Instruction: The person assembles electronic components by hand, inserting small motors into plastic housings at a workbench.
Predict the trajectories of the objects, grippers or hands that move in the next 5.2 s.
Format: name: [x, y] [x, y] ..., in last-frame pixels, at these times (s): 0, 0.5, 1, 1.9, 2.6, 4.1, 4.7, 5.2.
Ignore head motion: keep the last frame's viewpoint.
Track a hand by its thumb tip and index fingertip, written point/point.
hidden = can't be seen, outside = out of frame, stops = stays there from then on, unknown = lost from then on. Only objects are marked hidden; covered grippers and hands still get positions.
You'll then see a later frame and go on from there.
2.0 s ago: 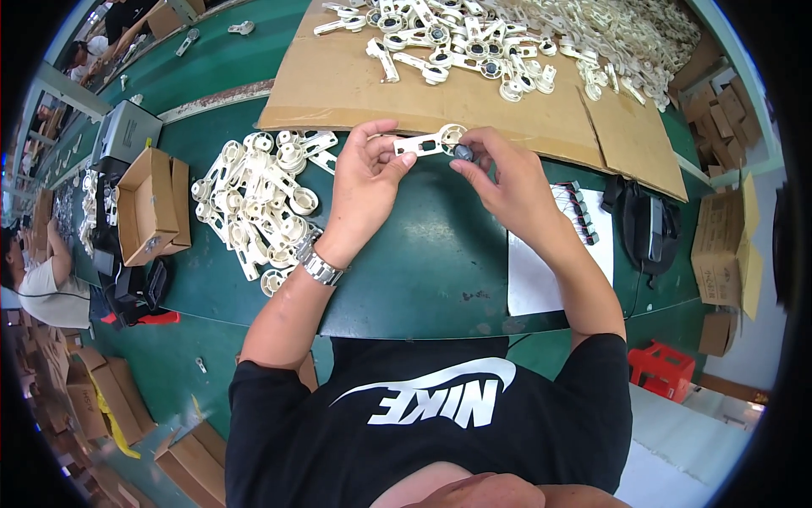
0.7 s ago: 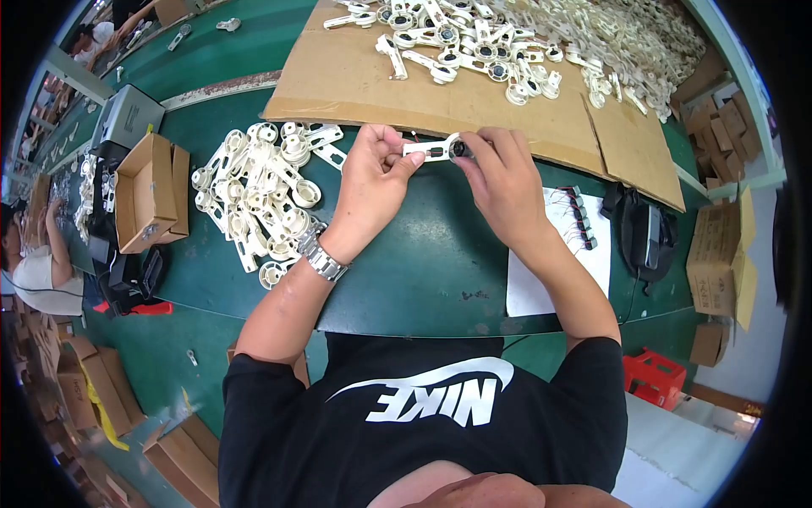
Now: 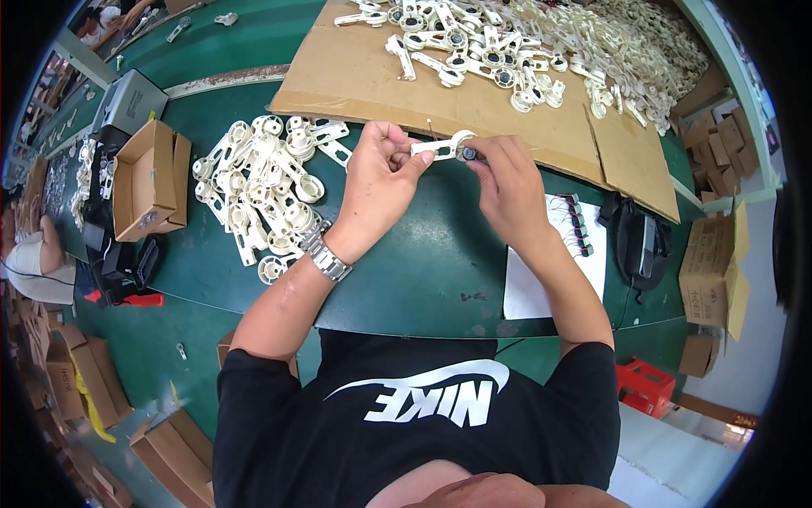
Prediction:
white plastic housing: [443, 147] [443, 153] [451, 152] [452, 156] [456, 158] [418, 88] stops
small motor with wires: [469, 154] [467, 156] [474, 151] [472, 156] [476, 158] [427, 78] stops
white plastic housing: hidden hidden hidden hidden hidden [353, 115] [436, 145] [418, 128]
small motor with wires: [571, 199] [571, 199] [571, 199] [571, 199] [571, 199] [576, 198] [581, 194] [480, 165]
left hand: [427, 153]/[404, 142] [429, 156]/[407, 146] [431, 155]/[408, 145] [433, 157]/[410, 147] [437, 159]/[413, 148] [353, 119]/[344, 118] [435, 140]/[428, 122] [409, 127]/[413, 99]
right hand: [477, 165]/[474, 145] [478, 166]/[471, 147] [476, 161]/[471, 139] [470, 165]/[456, 145] [472, 161]/[460, 148] [584, 196]/[579, 188] [576, 198]/[575, 184] [480, 179]/[478, 156]

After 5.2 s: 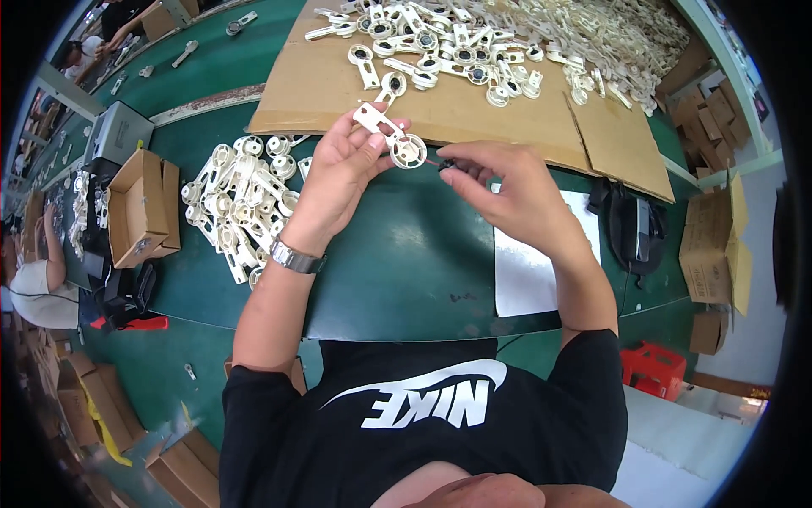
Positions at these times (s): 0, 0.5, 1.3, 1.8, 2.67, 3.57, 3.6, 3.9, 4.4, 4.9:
white plastic housing: [390, 135] [392, 143] [398, 145] [399, 147] [405, 150] [411, 153] [412, 153] [419, 156] [416, 151] [437, 101]
small motor with wires: [450, 165] [452, 166] [420, 153] [423, 152] [430, 162] [433, 162] [434, 162] [442, 162] [440, 155] [455, 105]
left hand: [379, 134]/[382, 106] [386, 144]/[389, 109] [398, 152]/[394, 120] [402, 156]/[396, 126] [407, 160]/[401, 129] [406, 164]/[404, 133] [408, 165]/[405, 134] [414, 168]/[411, 138] [410, 166]/[405, 132] [327, 169]/[293, 184]
right hand: [454, 179]/[450, 155] [447, 180]/[442, 161] [432, 167]/[431, 143] [431, 173]/[435, 151] [437, 173]/[438, 156] [435, 168]/[417, 139] [435, 168]/[418, 140] [431, 164]/[420, 143] [431, 152]/[419, 139] [457, 97]/[453, 101]

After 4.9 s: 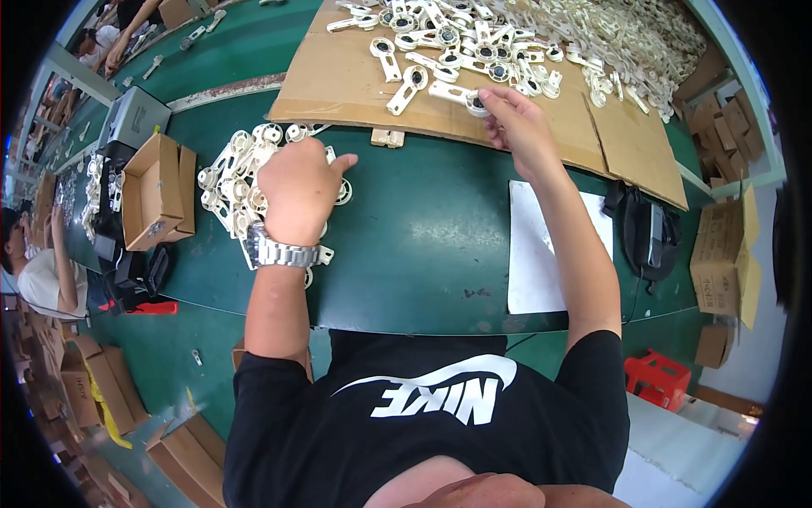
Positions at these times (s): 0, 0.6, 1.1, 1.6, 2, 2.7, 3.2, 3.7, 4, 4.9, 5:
white plastic housing: hidden [360, 136] [408, 146] [414, 138] [396, 123] [385, 118] [393, 124] [400, 133] [410, 138] stops
small motor with wires: hidden hidden [580, 214] [594, 198] [499, 148] [454, 155] [452, 146] [442, 145] [448, 143] [443, 147] [439, 147]
left hand: [348, 160]/[312, 173] [369, 129]/[358, 134] [410, 154]/[410, 144] [417, 148]/[414, 135] [398, 124]/[394, 111] [360, 102]/[367, 111] [374, 108]/[379, 117] [399, 125]/[375, 108] [411, 136]/[380, 112] [416, 140]/[376, 102] [414, 137]/[376, 101]
right hand: [480, 94]/[475, 98] [502, 95]/[494, 75] [592, 216]/[585, 204] [589, 202]/[589, 184] [491, 163]/[487, 128] [446, 169]/[444, 149] [445, 159]/[441, 141] [436, 156]/[436, 133] [444, 158]/[447, 139] stops

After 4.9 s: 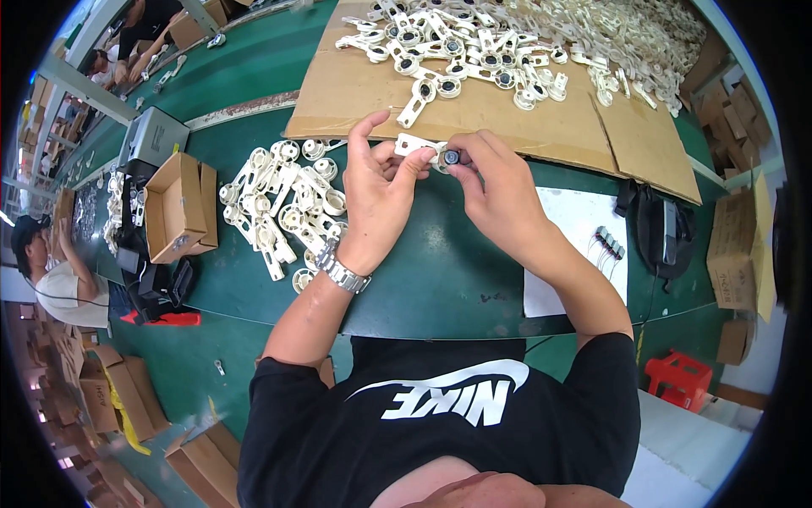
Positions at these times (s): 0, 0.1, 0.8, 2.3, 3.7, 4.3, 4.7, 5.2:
white plastic housing: hidden hidden hidden hidden hidden [304, 129] [462, 171] [431, 146]
small motor with wires: [601, 232] [601, 232] [601, 232] [601, 232] [601, 232] [601, 232] [602, 228] [617, 199]
left hand: [427, 151]/[387, 116] [425, 148]/[387, 116] [420, 145]/[391, 118] [423, 148]/[398, 122] [334, 163]/[325, 156] [310, 137]/[307, 136] [465, 164]/[446, 140] [423, 145]/[424, 123]
right hand: [460, 168]/[456, 150] [456, 172]/[454, 153] [450, 167]/[452, 136] [450, 155]/[439, 148] [532, 150]/[522, 137] [605, 188]/[602, 177] [603, 240]/[602, 223] [615, 197]/[617, 203]

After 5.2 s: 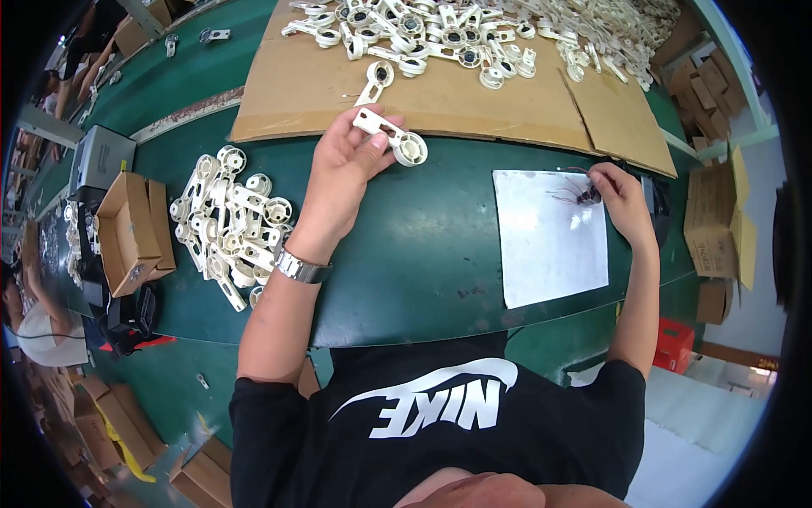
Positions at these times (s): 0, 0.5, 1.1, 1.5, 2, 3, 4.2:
small motor with wires: [594, 178] [461, 155] [448, 156] [446, 155] [428, 164] [412, 152] [417, 154]
left hand: [382, 136]/[382, 110] [369, 130]/[364, 99] [378, 136]/[373, 100] [390, 143]/[383, 108] [384, 155]/[378, 124] [389, 149]/[379, 110] [389, 151]/[381, 117]
right hand: [592, 176]/[593, 181] [468, 151]/[462, 151] [445, 145]/[446, 156] [436, 137]/[434, 143] [421, 178]/[430, 155] [421, 163]/[424, 149] [415, 165]/[415, 150]

